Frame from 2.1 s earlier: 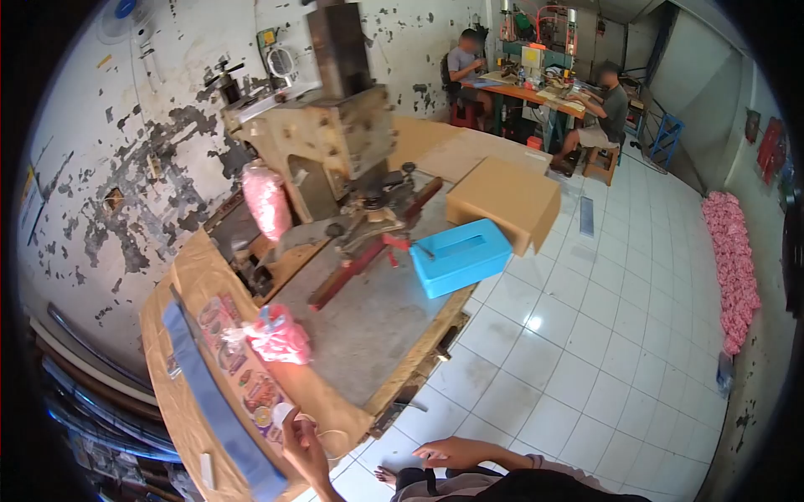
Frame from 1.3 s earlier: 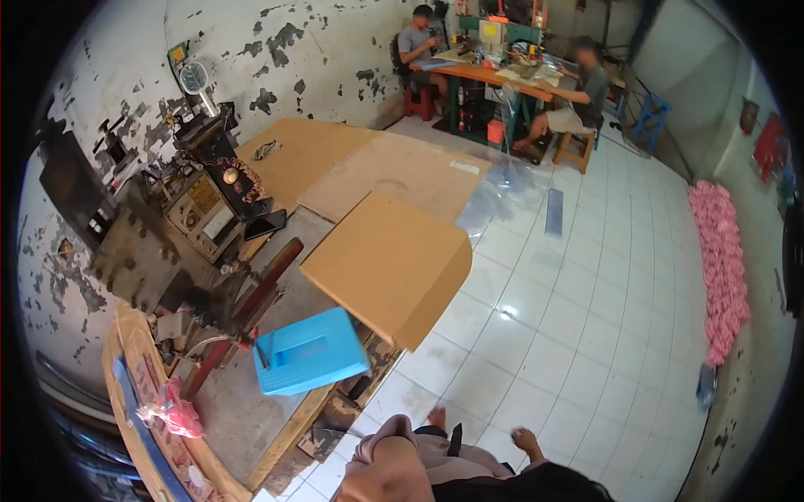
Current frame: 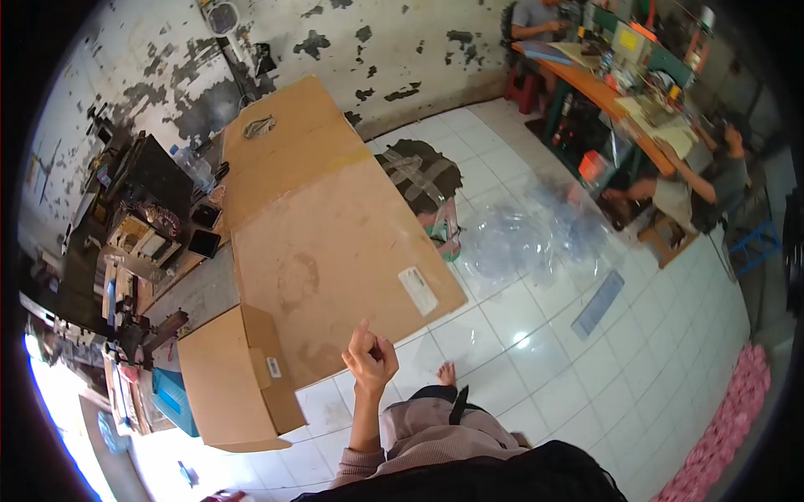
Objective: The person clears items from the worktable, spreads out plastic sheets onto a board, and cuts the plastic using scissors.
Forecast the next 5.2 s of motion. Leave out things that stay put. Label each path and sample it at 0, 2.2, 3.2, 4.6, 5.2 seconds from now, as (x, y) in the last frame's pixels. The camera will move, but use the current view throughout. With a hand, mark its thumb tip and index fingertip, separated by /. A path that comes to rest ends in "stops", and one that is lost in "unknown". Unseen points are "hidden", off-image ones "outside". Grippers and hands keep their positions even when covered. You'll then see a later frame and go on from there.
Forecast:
gray cloth rag: (259, 127) (255, 146) (160, 274) (242, 246) (242, 246)
left hand: (379, 334)/(364, 319) (375, 226)/(352, 228) (352, 227)/(336, 230) (194, 448)/(209, 456) (182, 428)/(194, 426)
right hand: (506, 436)/(505, 431) (262, 139)/(255, 135) (158, 263)/(159, 268) (345, 375)/(339, 361) (262, 404)/(266, 391)

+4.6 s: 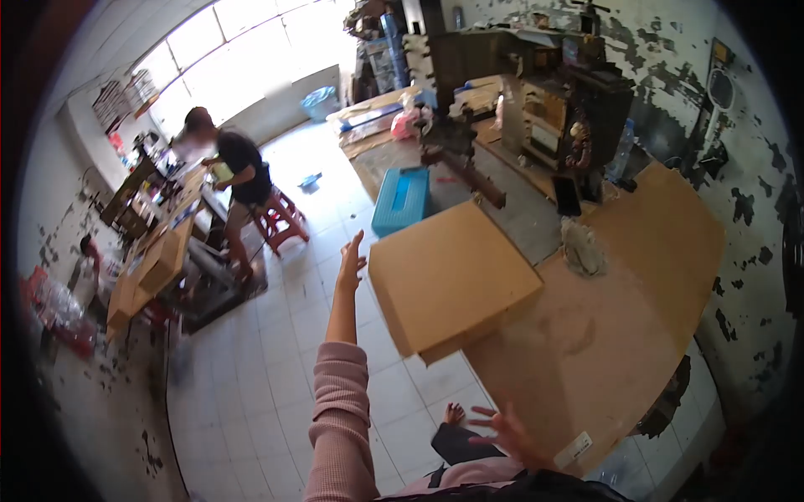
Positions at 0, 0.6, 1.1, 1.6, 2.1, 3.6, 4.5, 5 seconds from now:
large brown cardboard box: (452, 279) (449, 276) (451, 261) (428, 223) (439, 224) (439, 224) hidden hidden
blue plastic tissue box: (401, 200) (398, 200) (375, 187) (378, 161) (383, 160) hidden hidden hidden
left hand: (362, 234)/(354, 242) (377, 212)/(381, 221) (349, 200)/(357, 211) (360, 166)/(364, 175) (364, 164)/(364, 175) (452, 454)/(456, 450) outside outside
right hand: (496, 416)/(500, 393) (448, 330)/(458, 325) (460, 307)/(471, 304) (430, 250)/(439, 254) (527, 239)/(558, 228) unknown

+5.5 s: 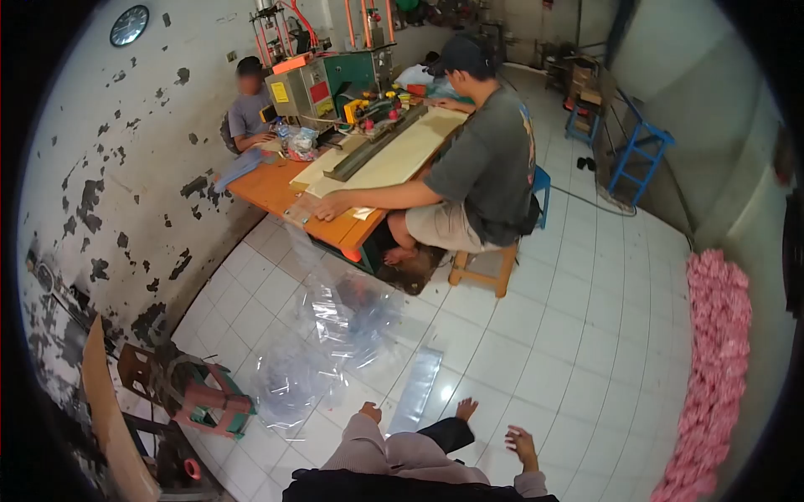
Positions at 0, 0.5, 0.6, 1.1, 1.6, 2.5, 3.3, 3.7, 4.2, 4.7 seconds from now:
left hand: (382, 410)/(376, 405) (527, 320)/(526, 316) (542, 312)/(542, 310) (562, 248)/(560, 247) (564, 183)/(561, 183) (502, 105)/(497, 108) (475, 83)/(470, 79) (488, 85)/(483, 81) (472, 78)/(468, 77) (467, 82)/(462, 83)
right hand: (509, 434)/(508, 427) (585, 383)/(581, 382) (596, 378)/(592, 378) (619, 259)/(615, 261) (607, 205)/(604, 209) (520, 108)/(519, 111) (448, 72)/(445, 75) (448, 75)/(449, 80) (456, 79)/(452, 79) (454, 78)/(453, 78)

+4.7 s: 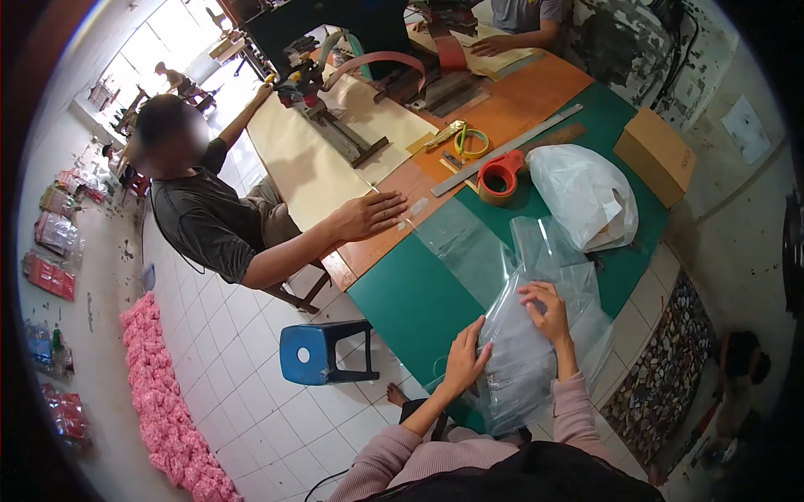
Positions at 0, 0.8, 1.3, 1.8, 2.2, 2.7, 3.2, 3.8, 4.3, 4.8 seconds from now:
long bundled clear plastic sheet: (528, 341) (530, 335) (531, 336) (525, 337) (532, 335) (537, 331) (536, 335) (541, 336) (539, 343) (543, 325)
left hand: (491, 344)/(481, 319) (480, 326)/(481, 309) (501, 332)/(480, 295) (478, 328)/(455, 297) (546, 364)/(567, 335) (554, 336)/(559, 330) (557, 313)/(552, 309) (554, 274)/(540, 271) (548, 251)/(527, 251) (562, 284)/(547, 272)
right hand: (530, 306)/(526, 302) (546, 311)/(544, 306) (561, 304)/(549, 298) (559, 365)/(552, 364) (556, 360)/(551, 364) (566, 330)/(567, 331) (572, 319)/(564, 329) (594, 360)/(587, 363) (578, 387)/(567, 393) (513, 355)/(523, 343)

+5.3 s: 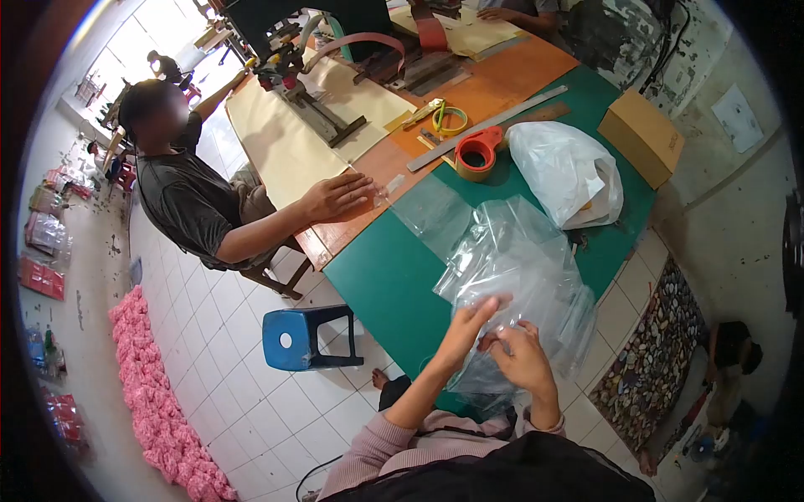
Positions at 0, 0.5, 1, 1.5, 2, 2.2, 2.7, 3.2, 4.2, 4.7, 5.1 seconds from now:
long bundled clear plastic sheet: (515, 295) (524, 315) (514, 328) (532, 308) (538, 311) (543, 333) (460, 391) (218, 474) (104, 423) (91, 346) (88, 295)
left hand: (493, 301)/(501, 296) (465, 241)/(472, 254) (455, 209)/(473, 225) (492, 284)/(474, 263) (522, 330)/(512, 290) (521, 358)/(521, 321) (431, 421)/(443, 393) outside/(244, 495) (110, 431)/(105, 428) (93, 355)/(94, 348) (89, 306)/(91, 302)
right hand: (490, 343)/(484, 345) (466, 322)/(469, 324) (478, 366)/(486, 355) (605, 318)/(595, 314) (565, 333)/(563, 344) (572, 361)/(567, 372) (504, 421)/(506, 425) (222, 490)/(235, 491) (90, 405)/(96, 407) (86, 335)/(89, 339) (86, 283)/(89, 288)

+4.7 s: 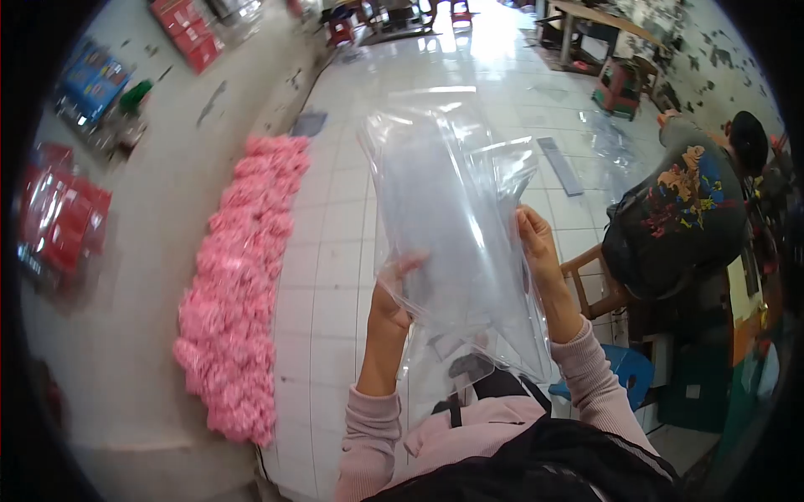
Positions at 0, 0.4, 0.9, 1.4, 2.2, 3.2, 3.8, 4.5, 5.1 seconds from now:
long bundled clear plastic sheet: (455, 238) (433, 100) (437, 28) (490, 10) outside outside outside (576, 1) outside
left hand: (413, 255)/(420, 235) (403, 117)/(413, 117) (420, 39)/(423, 41) (475, 16)/(475, 16) outside outside outside (571, 3)/outside (573, 2)/outside
right hand: (516, 210)/(511, 230) (471, 85)/(472, 99) (461, 20)/(462, 31) (508, 6)/(507, 12) outside outside outside (612, 18)/(612, 17) (637, 2)/(638, 2)

